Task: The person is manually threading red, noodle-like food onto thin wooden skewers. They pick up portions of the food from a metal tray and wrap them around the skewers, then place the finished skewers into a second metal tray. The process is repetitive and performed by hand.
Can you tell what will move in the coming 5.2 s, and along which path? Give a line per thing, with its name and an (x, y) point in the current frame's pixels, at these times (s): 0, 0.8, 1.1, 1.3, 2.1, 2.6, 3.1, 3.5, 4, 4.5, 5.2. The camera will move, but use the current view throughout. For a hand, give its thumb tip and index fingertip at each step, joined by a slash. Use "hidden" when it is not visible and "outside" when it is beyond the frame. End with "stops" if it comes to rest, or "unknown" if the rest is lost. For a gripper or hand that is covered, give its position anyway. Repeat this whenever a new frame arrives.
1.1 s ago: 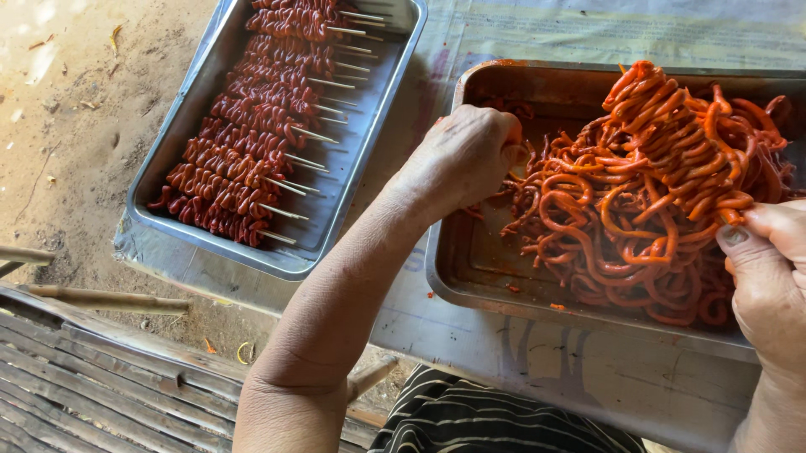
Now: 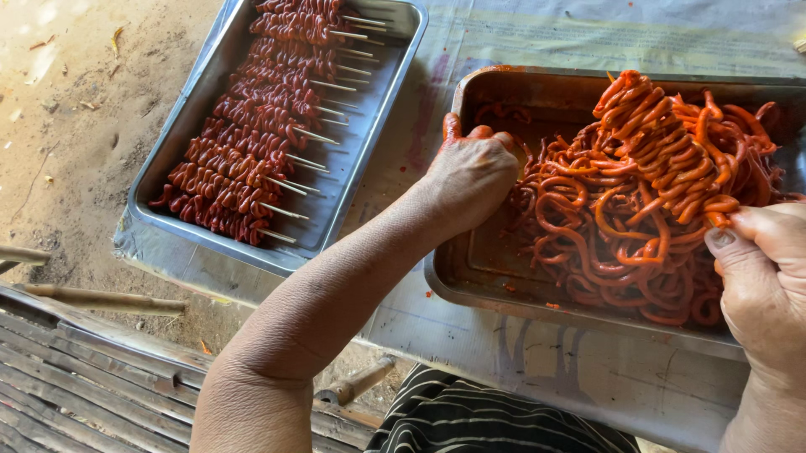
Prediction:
wooden skewer threaded with red food: (665, 148) (676, 139) (667, 142) (665, 147) (669, 152) (616, 185) (608, 183) (607, 183) (610, 184) (600, 186) (600, 186)
red noodle-like food strand: (520, 166) (498, 166) (499, 174) (497, 175) (523, 123) (522, 129) (528, 134) (529, 134) (541, 144) (533, 132) (536, 133)
left hand: (489, 179)/(492, 182) (514, 127)/(513, 130) (467, 219)/(468, 220) (473, 208)/(467, 209) (538, 100)/(542, 100) (503, 116)/(525, 118) (517, 122)/(538, 127) (515, 122)/(535, 123) (540, 139)/(550, 135) (517, 120)/(533, 122) (529, 133)/(540, 126)
right hand: (720, 240)/(719, 238) (723, 237)/(724, 237) (716, 232)/(718, 231) (712, 230)/(714, 229) (712, 239)/(720, 237) (681, 254)/(690, 244) (678, 248)/(687, 242) (682, 251)/(688, 240) (677, 248)/(687, 245) (665, 249)/(674, 235) (668, 248)/(674, 242)

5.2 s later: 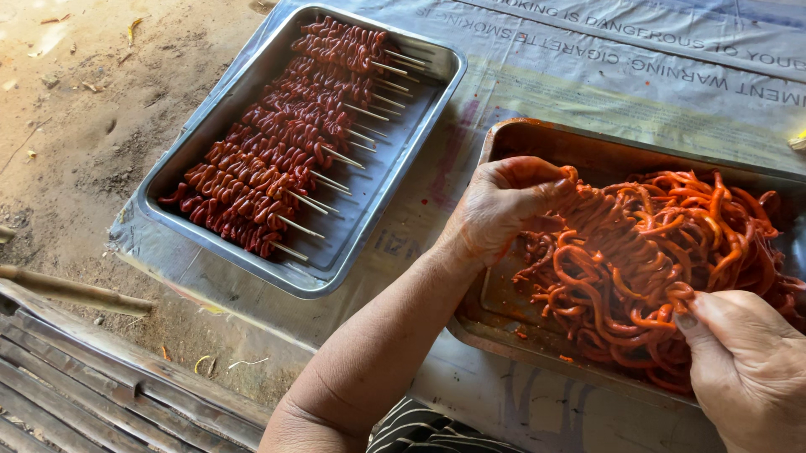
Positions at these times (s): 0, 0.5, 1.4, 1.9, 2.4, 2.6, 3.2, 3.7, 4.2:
wooden skewer threaded with red food: (622, 242) (627, 233) (612, 245) (611, 239) (630, 230) (624, 230) (622, 227) (634, 226) (601, 207)
red noodle-like food strand: (568, 184) (557, 183) (560, 190) (570, 183) (583, 176) (575, 179) (576, 174) hidden hidden
left hand: (564, 183)/(571, 177) (548, 174)/(561, 169) (561, 185)/(558, 172) (567, 178)/(573, 181) (566, 200)/(577, 192) (560, 199)/(571, 204) (561, 201)/(577, 194) (536, 189)/(554, 178) (627, 272)/(637, 243)
right hand: (678, 307)/(685, 302) (686, 310)/(693, 306) (671, 310)/(676, 298) (666, 307)/(670, 296) (682, 315)/(681, 305) (675, 311)/(679, 307) (659, 312)/(657, 316) (674, 308)/(687, 300) (640, 294)/(659, 284)

